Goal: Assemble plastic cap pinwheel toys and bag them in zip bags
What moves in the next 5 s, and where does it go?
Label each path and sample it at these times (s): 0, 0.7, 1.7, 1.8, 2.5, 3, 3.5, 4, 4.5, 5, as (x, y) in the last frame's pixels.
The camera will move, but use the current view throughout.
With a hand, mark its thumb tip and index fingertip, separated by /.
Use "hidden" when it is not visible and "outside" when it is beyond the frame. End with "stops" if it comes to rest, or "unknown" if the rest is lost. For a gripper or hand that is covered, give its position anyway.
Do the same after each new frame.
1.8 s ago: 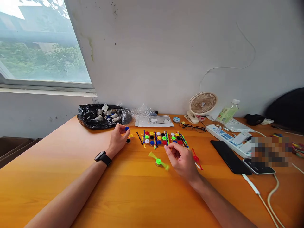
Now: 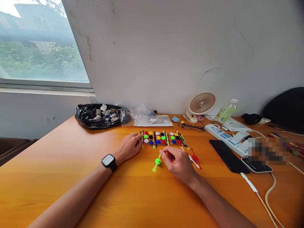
green plastic pinwheel: (158, 161) (158, 161) (158, 161) (157, 162) (157, 162) (178, 159) (181, 156) stops
blue plastic cap: hidden hidden hidden hidden (136, 139) (132, 137) (138, 142) (144, 146) (150, 152) (147, 149)
blue plastic stick: (141, 136) (141, 137) (141, 137) (140, 136) (141, 136) (139, 138) (147, 144) (153, 154) (155, 153) (160, 149)
left hand: (142, 141)/(145, 138) (142, 140)/(145, 137) (141, 139)/(141, 141) (141, 139)/(142, 140) (139, 138)/(140, 139) (137, 135)/(137, 137) (147, 138)/(146, 145) (158, 150)/(153, 155) (158, 149)/(157, 154) (154, 146)/(156, 148)
right hand: (161, 152)/(163, 159) (160, 152)/(163, 159) (159, 154)/(161, 160) (159, 154)/(161, 160) (158, 162)/(153, 162) (179, 158)/(179, 159) (159, 156)/(156, 148) (159, 154)/(155, 151) (159, 154)/(157, 157) (160, 152)/(163, 160)

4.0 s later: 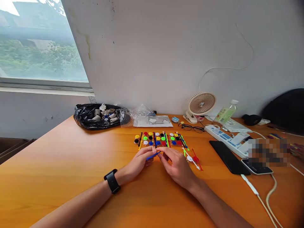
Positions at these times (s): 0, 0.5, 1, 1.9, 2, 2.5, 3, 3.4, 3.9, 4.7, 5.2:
blue plastic cap: (143, 148) (150, 153) (147, 151) (149, 154) (149, 154) hidden hidden hidden hidden hidden hidden
blue plastic stick: (153, 156) (155, 155) (160, 150) (157, 154) (157, 155) (157, 156) (153, 156) (151, 153) (150, 150) (153, 149) (152, 148)
left hand: (158, 151)/(153, 157) (159, 150)/(157, 156) (154, 148)/(156, 149) (157, 152)/(156, 157) (156, 152)/(156, 157) (156, 155)/(158, 158) (152, 151)/(151, 157) (153, 145)/(148, 158) (154, 145)/(150, 154) stops
right hand: (160, 155)/(155, 152) (159, 155)/(157, 159) (160, 153)/(163, 162) (157, 154)/(161, 166) (157, 153)/(162, 166) (158, 153)/(160, 164) (163, 147)/(164, 157) (160, 150)/(160, 161) (160, 150)/(160, 161) (164, 147)/(162, 157) (166, 145)/(165, 156)

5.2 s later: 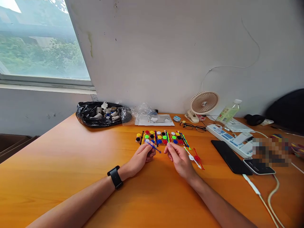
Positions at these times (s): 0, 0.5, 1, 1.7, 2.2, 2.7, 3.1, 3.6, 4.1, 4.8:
blue plastic cap: hidden hidden hidden (157, 152) (157, 150) (158, 149) (157, 152) (159, 149) (160, 143) (159, 144)
blue plastic stick: (153, 146) (153, 146) (158, 149) (158, 151) (157, 150) (158, 150) (156, 153) (159, 150) (160, 145) (159, 147)
left hand: (155, 143)/(151, 152) (156, 146)/(152, 150) (158, 149)/(156, 153) (163, 156)/(160, 149) (162, 153)/(162, 147) (161, 153)/(161, 146) (161, 154)/(161, 151) (159, 149)/(161, 148) (157, 148)/(156, 144) (157, 146)/(156, 145)
right hand: (168, 144)/(166, 154) (167, 144)/(166, 154) (165, 145)/(163, 148) (164, 145)/(163, 147) (162, 150)/(162, 146) (163, 152)/(161, 149) (162, 153)/(160, 153) (163, 150)/(161, 152) (166, 147)/(165, 139) (168, 142)/(165, 144)

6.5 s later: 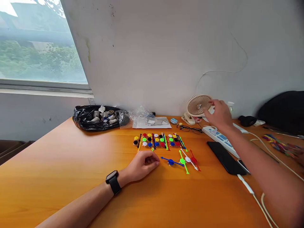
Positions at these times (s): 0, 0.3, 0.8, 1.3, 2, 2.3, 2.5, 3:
green plastic pinwheel: (182, 161) (182, 161) (182, 161) (182, 161) (197, 172) (202, 156) (205, 158) (212, 162)
white plastic pinwheel: (188, 160) (188, 160) (188, 160) (188, 160) (195, 156) (203, 153) (208, 151) (211, 155)
red plastic pinwheel: (194, 160) (194, 160) (194, 160) (194, 160) (201, 154) (211, 154) (213, 156) (219, 159)
blue plastic cap: (171, 162) (171, 162) (171, 162) (171, 162) (189, 166) (199, 164) (203, 160) (203, 160)
blue plastic stick: (171, 162) (171, 162) (171, 162) (171, 162) (187, 164) (198, 162) (201, 158) (203, 159)
left hand: (160, 163)/(159, 165) (160, 162)/(159, 164) (160, 162)/(160, 163) (160, 162)/(160, 164) (161, 163)/(160, 165) (161, 163)/(160, 165) (160, 164)/(160, 166) (141, 142)/(142, 138)
right hand: (205, 107)/(209, 102) (202, 103)/(206, 93) (200, 103)/(206, 94) (182, 118)/(182, 113) (191, 170)/(186, 164) (201, 166)/(197, 163) (203, 162)/(199, 158) (153, 163)/(151, 160)

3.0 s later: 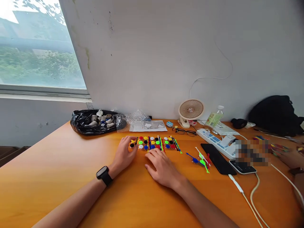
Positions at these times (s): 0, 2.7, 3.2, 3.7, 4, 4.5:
black plastic stick: (136, 142) (136, 142) (136, 142) (137, 141) (135, 148) (140, 150)
right hand: (148, 165)/(146, 162) (146, 172)/(144, 168) (146, 173)/(145, 169) (146, 172)/(145, 169) (146, 172)/(145, 168) (152, 162)/(144, 151)

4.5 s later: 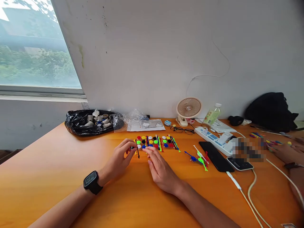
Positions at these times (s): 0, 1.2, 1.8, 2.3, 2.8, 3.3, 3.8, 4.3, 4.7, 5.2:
black plastic cap: (133, 148) (143, 156) (144, 158) (145, 159) (143, 153) (141, 153) (140, 155) (144, 158) (145, 163) (165, 162)
black plastic stick: (138, 151) (149, 157) (142, 160) (144, 162) (143, 157) (141, 158) (142, 157) (143, 158) (144, 163) (170, 158)
left hand: (136, 149)/(139, 150) (146, 159)/(146, 155) (145, 160)/(147, 157) (145, 159)/(148, 158) (143, 156)/(142, 152) (142, 154)/(142, 150) (143, 157)/(140, 155) (144, 162)/(142, 158) (147, 170)/(142, 165) (131, 149)/(136, 142)
right hand: (150, 163)/(142, 151) (148, 158)/(147, 160) (149, 158)/(146, 160) (151, 155)/(148, 158) (154, 155)/(151, 141) (158, 152)/(160, 168) (156, 152)/(155, 167) (149, 159)/(147, 154) (149, 165)/(148, 164) (174, 159)/(178, 161)

